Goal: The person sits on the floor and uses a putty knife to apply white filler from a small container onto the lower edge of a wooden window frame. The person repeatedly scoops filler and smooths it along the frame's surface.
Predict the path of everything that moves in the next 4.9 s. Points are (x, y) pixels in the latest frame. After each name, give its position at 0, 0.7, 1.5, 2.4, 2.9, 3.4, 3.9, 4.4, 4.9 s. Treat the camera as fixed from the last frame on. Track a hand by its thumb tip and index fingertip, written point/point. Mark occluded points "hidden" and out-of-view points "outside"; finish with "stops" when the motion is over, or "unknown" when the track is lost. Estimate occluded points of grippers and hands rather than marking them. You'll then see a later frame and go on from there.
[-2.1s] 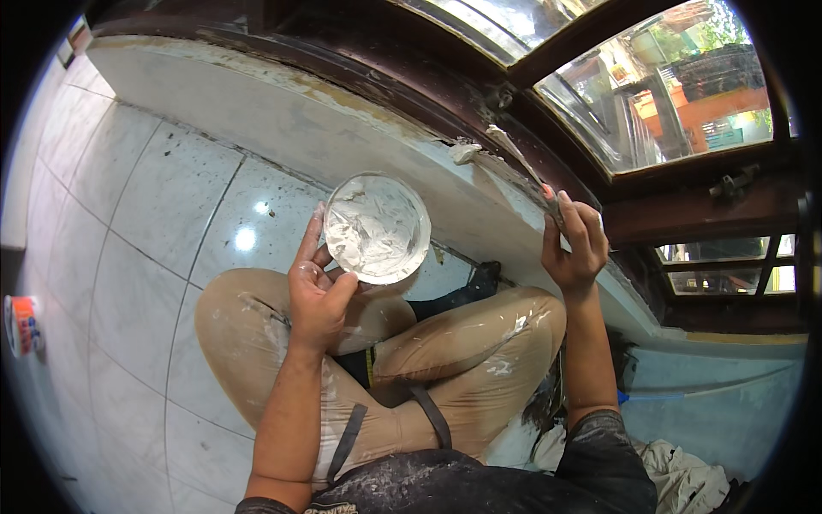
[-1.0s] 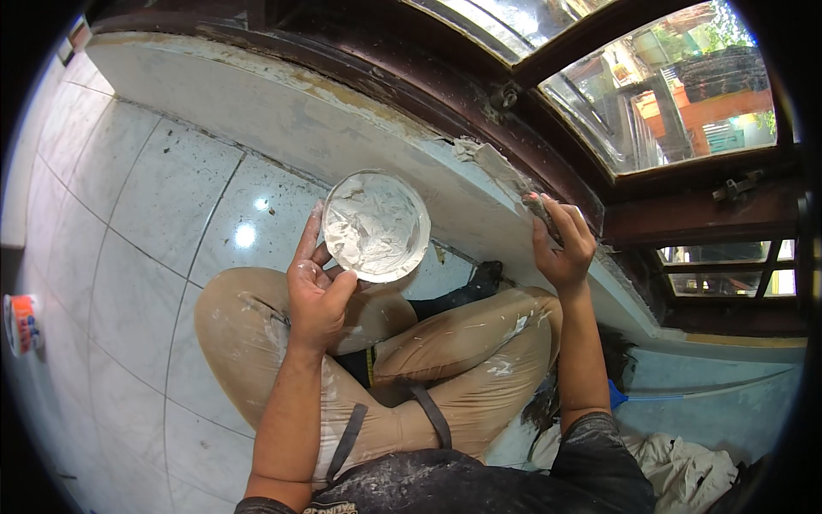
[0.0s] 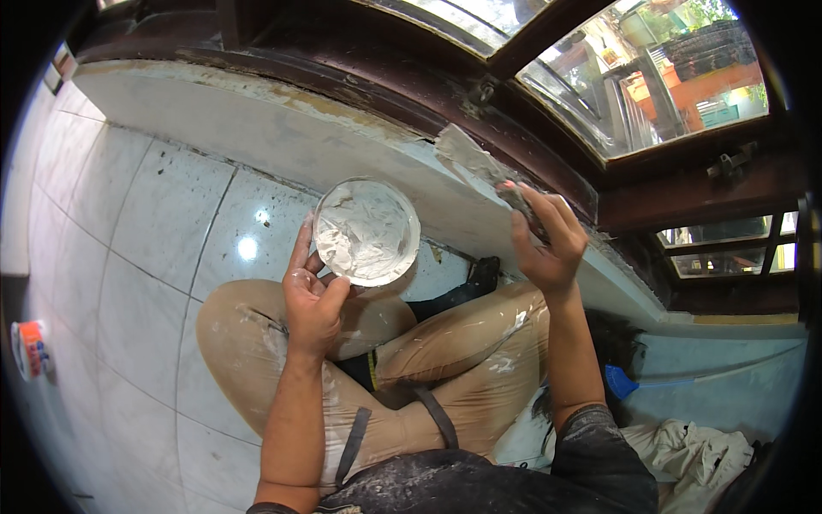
round plastic lid with white filler: (366, 231) (364, 231) (365, 232) (379, 232) (379, 236) (358, 230) (331, 224) (319, 223) (216, 219)
putty knife with grey handle: (497, 180) (479, 176) (515, 186) (453, 303) (506, 294) (474, 312) (489, 228) (469, 210) (414, 166)
left hand: (344, 275)/(314, 216) (344, 277)/(311, 218) (343, 276)/(314, 220) (345, 282)/(320, 211) (340, 281)/(319, 213) (323, 275)/(301, 216) (296, 280)/(272, 214) (282, 284)/(261, 215) (203, 289)/(174, 242)
right hand: (517, 213)/(522, 185) (497, 204)/(501, 175) (537, 209)/(538, 186) (470, 324)/(468, 303) (513, 327)/(521, 297) (494, 340)/(486, 317) (445, 268)/(500, 232) (414, 225)/(483, 210) (332, 172)/(425, 168)

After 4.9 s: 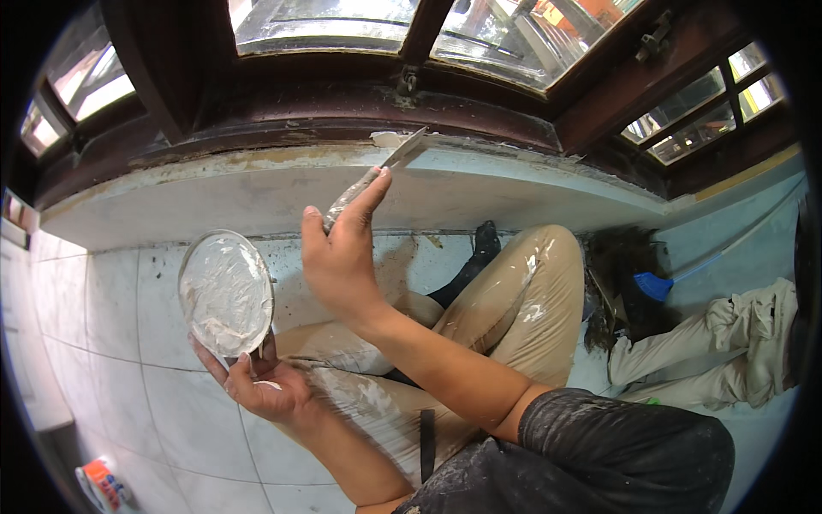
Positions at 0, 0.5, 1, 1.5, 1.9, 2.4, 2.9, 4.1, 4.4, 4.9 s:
round plastic lid with white filler: (226, 293) (223, 296) (208, 305) (228, 292) (280, 271) (281, 263) (293, 257) (304, 250) stops
putty knife with grey handle: (375, 173) (356, 165) (309, 173) (277, 230) (373, 306) (421, 262) (386, 291) (391, 286) (420, 242) (442, 162)
left hand: (240, 357)/(197, 329) (236, 357)/(198, 328) (219, 362)/(191, 340) (239, 352)/(197, 321) (276, 328)/(237, 293) (283, 321)/(225, 286) (317, 313)/(248, 277) (317, 307)/(253, 273) (307, 309)/(244, 281) (310, 313)/(248, 281)
right hand: (308, 210)/(386, 171) (285, 189)/(370, 162) (241, 207)/(321, 172) (303, 311)/(284, 224) (417, 329)/(373, 312) (458, 287)/(428, 259) (419, 299)/(390, 287) (426, 267)/(393, 282) (453, 267)/(427, 237) (460, 182)/(450, 156)

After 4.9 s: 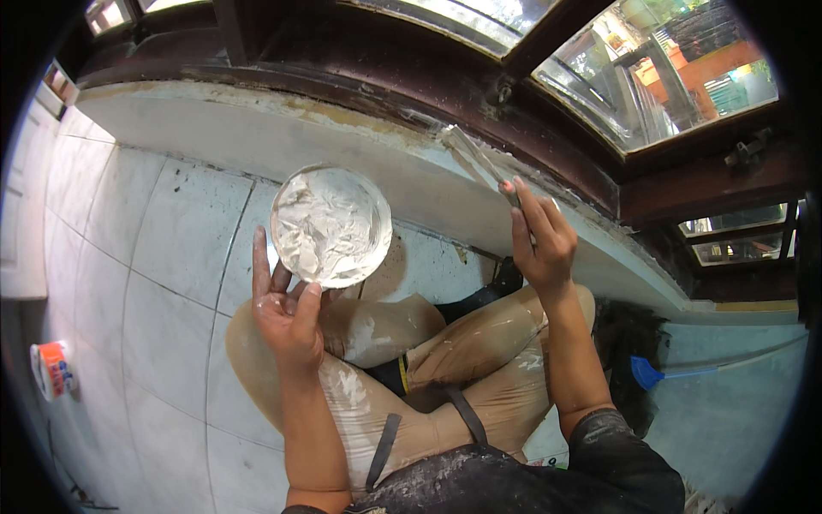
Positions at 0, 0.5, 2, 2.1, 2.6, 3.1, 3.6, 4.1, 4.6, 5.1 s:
round plastic lid with white filler: (330, 226) (326, 225) (319, 228) (314, 227) (315, 228) (310, 229) (310, 228) (343, 237) (320, 231) (307, 233)
putty knife with grey handle: (502, 184) (503, 183) (617, 209) (609, 203) (514, 133) (399, 93) (427, 55) (443, 318) (545, 236) (483, 207)
left hand: (315, 286)/(263, 231) (312, 282)/(260, 231) (300, 288)/(252, 235) (294, 289)/(245, 236) (296, 291)/(247, 236) (292, 293)/(243, 238) (290, 292)/(244, 238) (305, 290)/(285, 233) (287, 291)/(261, 234) (277, 298)/(250, 239)
right hand: (511, 210)/(513, 181) (518, 211)/(516, 180) (635, 201)/(649, 208) (621, 189)/(636, 201) (489, 103)/(525, 101) (373, 56)/(394, 57) (435, 43)/(454, 61) (482, 359)/(456, 342) (532, 274)/(555, 250) (429, 219)/(459, 202)

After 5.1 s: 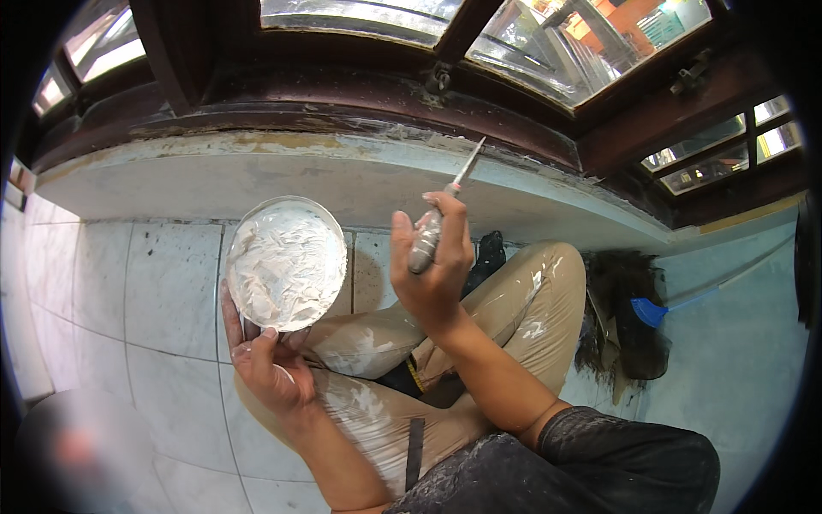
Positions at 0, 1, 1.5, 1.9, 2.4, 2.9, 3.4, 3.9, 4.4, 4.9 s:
round plastic lid with white filler: (286, 263) (208, 295) (378, 256) (322, 244) (146, 318) (24, 334) hidden hidden hidden hidden
putty knife with grey handle: (448, 195) (343, 248) (482, 326) (534, 337) (595, 304) (649, 302) (533, 281) (531, 310) (522, 313) (539, 294)
left hand: (273, 335)/(233, 284) (217, 361)/(180, 334) (359, 312)/(306, 271) (312, 323)/(253, 266) (143, 391)/(134, 351) (77, 460)/(80, 441) unknown
right hand: (399, 220)/(424, 196) (337, 299)/(339, 238) (492, 353)/(483, 328) (533, 363)/(539, 340) (599, 302)/(595, 298) (653, 312)/(648, 301) (523, 309)/(527, 295) (517, 316)/(524, 298) (508, 323)/(518, 308) (527, 299)/(544, 282)

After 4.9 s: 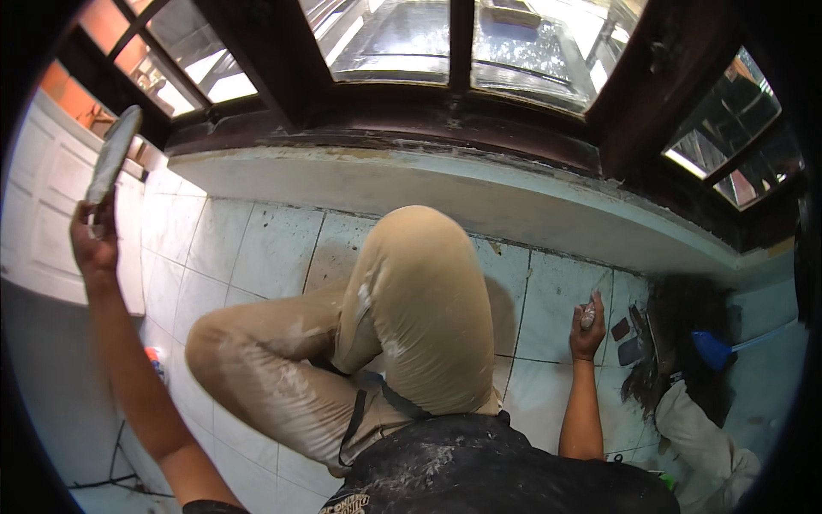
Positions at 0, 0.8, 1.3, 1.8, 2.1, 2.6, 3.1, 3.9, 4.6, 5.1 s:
round plastic lid with white filler: (114, 154) (301, 212) (312, 218) (324, 220) (327, 219) (327, 217) (332, 216) (359, 237) (353, 226) (351, 226)
putty knife with grey handle: (592, 306) (357, 185) (366, 199) (391, 237) (394, 229) (378, 244) (388, 218) (398, 234) (426, 154) (441, 154)
left hand: (91, 197)/(103, 184) (289, 251)/(268, 207) (306, 248)/(282, 216) (328, 252)/(293, 219) (327, 251)/(293, 222) (321, 253)/(290, 219) (322, 252)/(298, 216) (343, 261)/(336, 221) (330, 257)/(326, 219) (329, 255)/(323, 221)
right hand: (580, 308)/(599, 294) (371, 173)/(367, 175) (377, 185)/(376, 189) (417, 221)/(406, 225) (426, 221)/(404, 221) (394, 254)/(392, 252) (401, 236)/(394, 215) (410, 226)/(410, 225) (446, 176)/(432, 148) (464, 165)/(448, 144)

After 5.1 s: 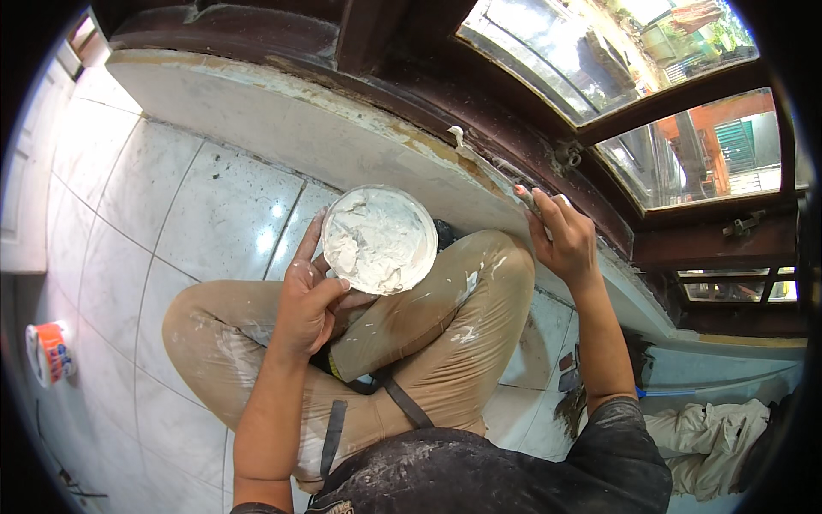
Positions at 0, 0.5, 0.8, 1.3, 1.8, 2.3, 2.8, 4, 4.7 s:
putty knife with grey handle: (514, 190) (525, 202) (520, 198) (523, 186) (522, 170) (511, 175) (520, 186) (525, 189) (527, 198)
right hand: (532, 212)/(534, 189) (540, 221)/(544, 198) (536, 214)/(538, 193) (537, 212)/(541, 188) (535, 193)/(539, 170) (528, 200)/(529, 175) (538, 211)/(540, 189) (536, 216)/(545, 195) (536, 221)/(544, 200)

